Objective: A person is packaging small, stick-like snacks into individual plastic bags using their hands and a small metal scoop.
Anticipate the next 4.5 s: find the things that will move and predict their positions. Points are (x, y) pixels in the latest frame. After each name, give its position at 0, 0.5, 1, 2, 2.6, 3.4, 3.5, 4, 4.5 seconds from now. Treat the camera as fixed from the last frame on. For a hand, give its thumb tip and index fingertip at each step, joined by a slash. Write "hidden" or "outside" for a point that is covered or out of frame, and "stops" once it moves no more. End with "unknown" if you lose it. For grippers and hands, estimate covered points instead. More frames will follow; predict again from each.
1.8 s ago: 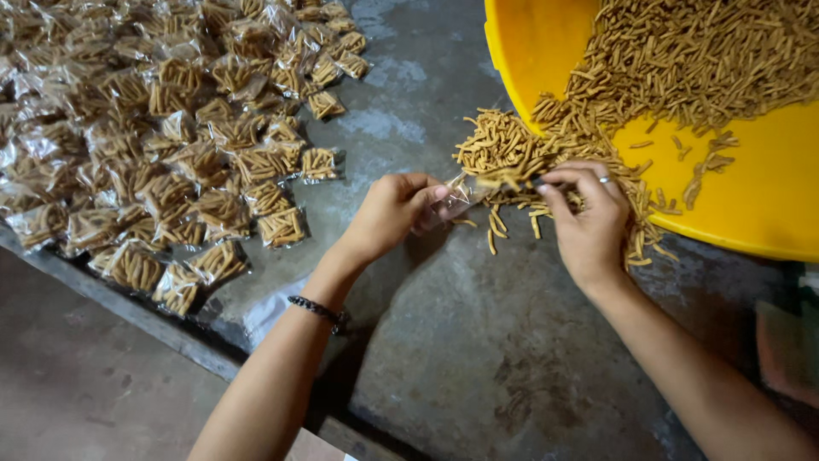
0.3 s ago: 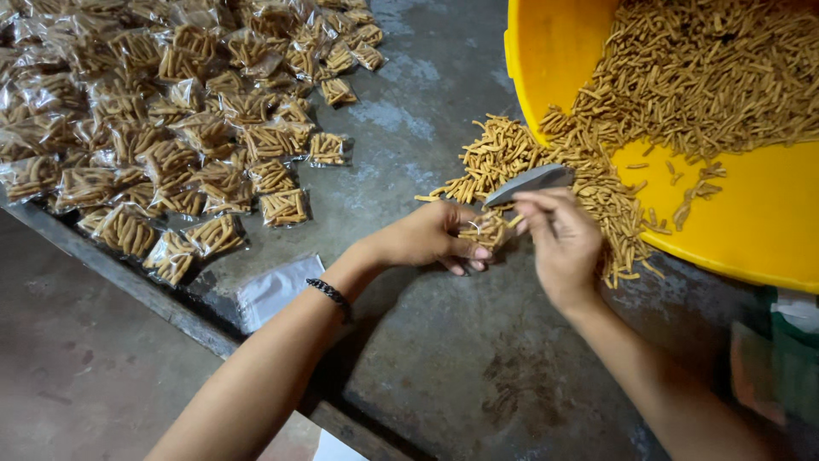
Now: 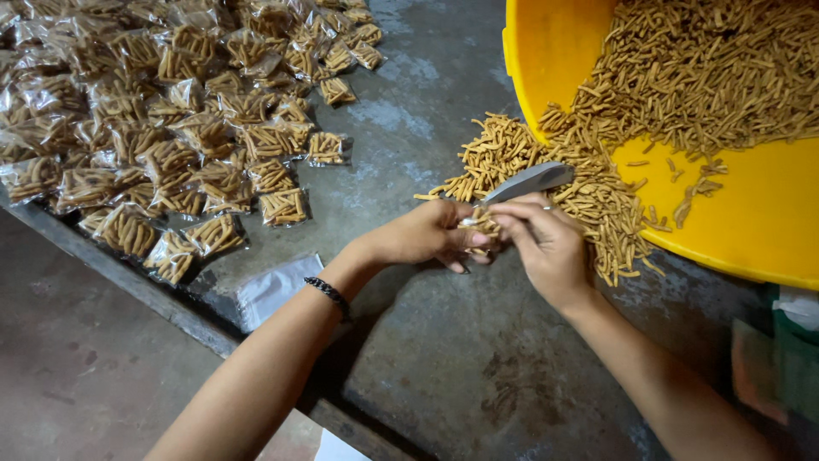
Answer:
small metal scoop: (527, 182) (529, 180) (530, 181) (528, 179) (533, 176) (525, 181) (524, 179) (518, 181) (389, 232)
small clear plastic snack bag: (481, 230) (484, 229) (487, 231) (483, 226) (496, 213) (226, 92) (223, 88) hidden hidden
small clear plastic snack bag: hidden hidden hidden hidden hidden hidden hidden (283, 287) (311, 286)
left hand: (493, 243)/(495, 241) (488, 251)/(490, 241) (495, 256)/(500, 238) (489, 215)/(482, 206) (496, 213)/(499, 199) (305, 124)/(284, 125) (297, 125)/(278, 124) (295, 328)/(254, 270) (303, 275)/(297, 266)
right hand: (500, 216)/(493, 208) (501, 214)/(502, 219) (489, 222)/(494, 217) (496, 214)/(493, 214) (513, 205)/(525, 227) (502, 209)/(497, 226) (502, 205)/(507, 213) (546, 194)/(545, 166) (410, 250)/(403, 230)

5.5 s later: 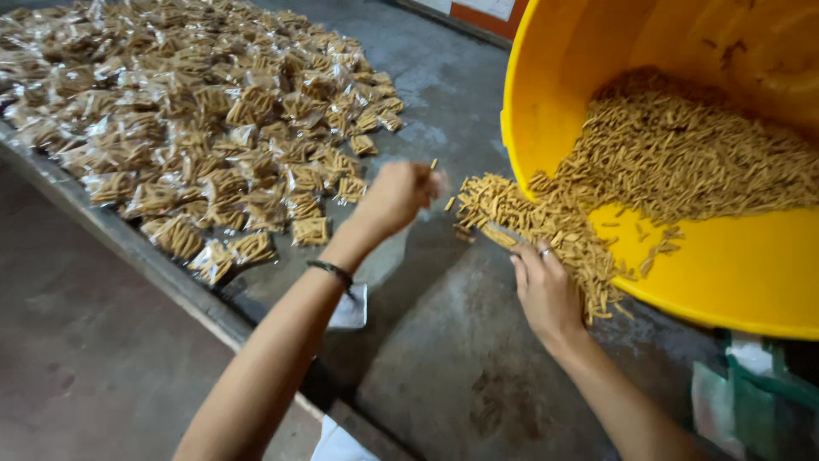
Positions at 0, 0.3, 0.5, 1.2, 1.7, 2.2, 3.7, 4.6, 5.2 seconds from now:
small metal scoop: (504, 237) (516, 218) (520, 213) (491, 248) (539, 238) (502, 243) (491, 244) (498, 239) (498, 239)
small clear plastic snack bag: (435, 187) (438, 225) (445, 231) (477, 270) (487, 277) (481, 274) (474, 283) (481, 268) (480, 274)
left hand: (434, 195)/(434, 199) (435, 218)/(436, 227) (443, 226)/(446, 224) (468, 276)/(481, 265) (484, 281)/(488, 278) (481, 290)/(492, 265) (478, 301)/(493, 264) (486, 286)/(485, 284) (488, 294)/(490, 282)
right hand: (514, 260)/(516, 253) (530, 237)/(535, 235) (535, 231)/(537, 228) (514, 247)/(504, 247) (579, 230)/(564, 214) (514, 257)/(516, 244) (509, 250)/(509, 242) (497, 259)/(503, 256) (488, 265)/(487, 253)

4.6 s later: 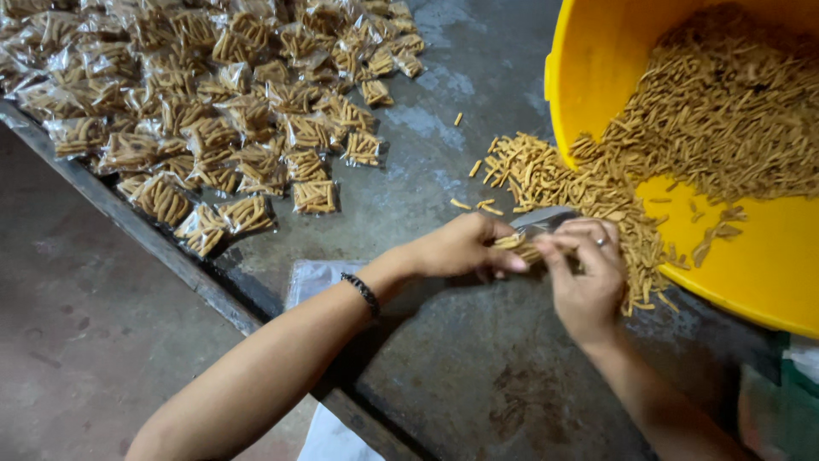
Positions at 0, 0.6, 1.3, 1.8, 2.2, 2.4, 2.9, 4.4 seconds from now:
small metal scoop: (543, 216) (545, 217) (540, 220) (550, 219) (563, 213) (561, 213) (558, 211) (542, 223)
small clear plastic snack bag: (518, 248) (516, 255) (513, 254) (522, 249) (535, 216) (546, 217) (542, 242) hidden
left hand: (523, 269)/(520, 267) (524, 278)/(526, 264) (530, 271)/(534, 269) (528, 239)/(531, 240) (529, 224)/(530, 210) (524, 225)/(519, 222) (543, 251)/(544, 239) (328, 232)/(333, 240)
right hand: (539, 241)/(547, 237) (530, 248)/(529, 233) (532, 245)/(532, 244) (542, 240)/(540, 239) (546, 234)/(554, 233) (545, 234)/(554, 242) (554, 237)/(566, 260) (511, 246)/(520, 272)

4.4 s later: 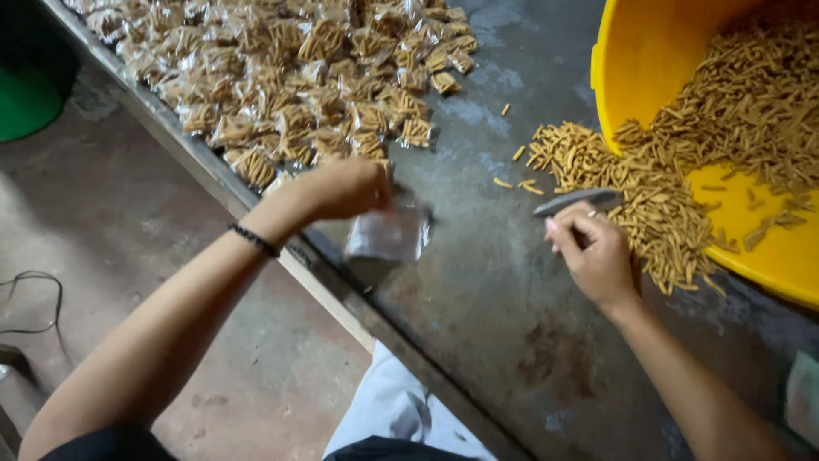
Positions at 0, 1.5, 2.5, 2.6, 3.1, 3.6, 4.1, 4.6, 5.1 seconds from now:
small metal scoop: (578, 201) (563, 202) (532, 216) (542, 219) (544, 204) (589, 181) (586, 181) (554, 208) (567, 193)
small clear plastic snack bag: (388, 232) (558, 161) (506, 186) (523, 171) (511, 185) (515, 188) (515, 187) (521, 225) (520, 238)
left hand: (382, 207)/(386, 215) (560, 150)/(558, 156) (508, 168)/(508, 165) (511, 163)/(508, 171) (506, 164)/(509, 173) (509, 174)/(507, 186) (519, 176)/(521, 184) (530, 213)/(537, 213) (539, 217)/(548, 225)
right hand: (547, 222)/(555, 248) (589, 216)/(585, 211) (576, 224)/(571, 219) (571, 227)/(567, 224) (592, 214)/(590, 211) (623, 199)/(627, 195) (628, 198)/(633, 193) (575, 215)/(578, 203) (594, 204)/(588, 199)

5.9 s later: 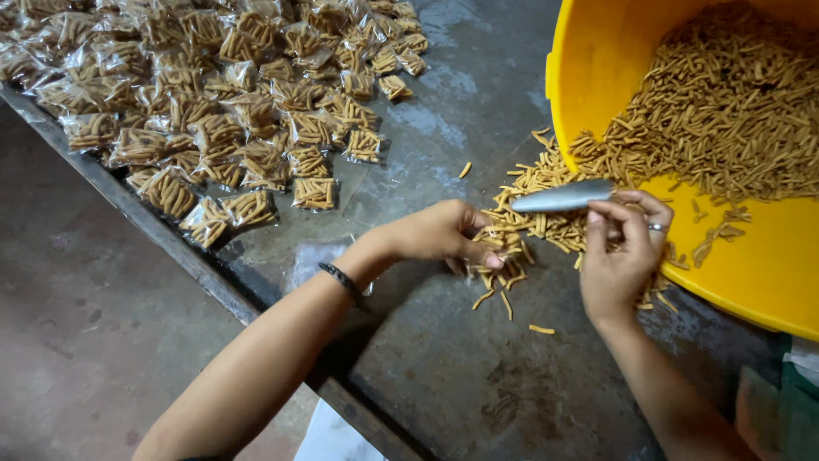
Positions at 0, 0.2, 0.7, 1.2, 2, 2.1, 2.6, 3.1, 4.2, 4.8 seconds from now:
small clear plastic snack bag: (496, 247) (504, 253) (511, 249) (511, 257) (508, 259) (505, 259) (508, 263) (510, 260) (523, 264) (525, 262)
left hand: (503, 270)/(503, 259) (507, 284)/(485, 265) (521, 271)/(524, 252) (511, 277)/(506, 271) (516, 272)/(519, 263) (513, 274)/(523, 256) (511, 277)/(525, 243) (513, 281)/(533, 245) (517, 286)/(511, 280) (514, 285)/(511, 280)
right hand: (595, 210)/(595, 204) (519, 258)/(541, 212) (524, 255)/(527, 229) (528, 253)/(526, 249) (532, 246)/(528, 239) (511, 257)/(511, 240) (520, 262)/(519, 245) (567, 229)/(566, 226) (566, 246)/(547, 249) (574, 248)/(550, 249)

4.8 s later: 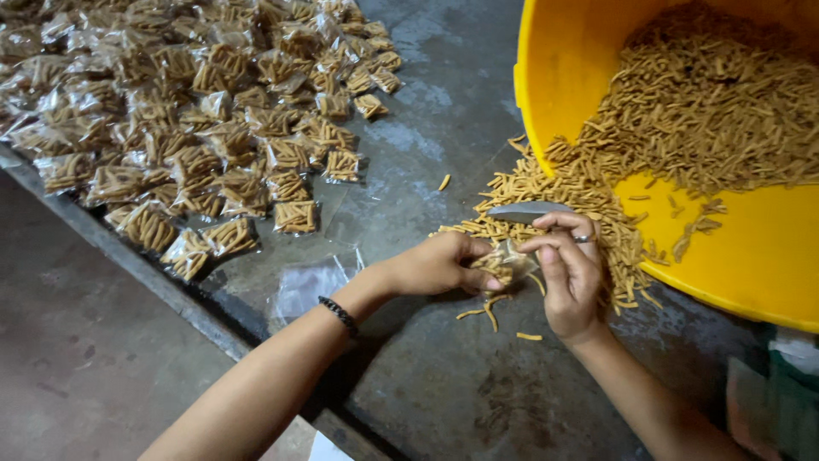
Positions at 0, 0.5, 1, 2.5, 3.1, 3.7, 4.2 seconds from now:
small clear plastic snack bag: (503, 265) (497, 265) (508, 250) (518, 227) (508, 238) (509, 261) (273, 27)
left hand: (496, 288)/(492, 283) (500, 288)/(501, 279) (502, 264)/(505, 259) (501, 243)/(498, 232) (516, 264)/(481, 254) (508, 277)/(518, 250) (315, 45)/(309, 70)
right hand: (545, 248)/(523, 250) (521, 248)/(522, 243) (537, 242)/(529, 245) (525, 242)/(536, 244) (518, 251)/(531, 273) (515, 250)/(513, 252) (475, 288)/(491, 309)

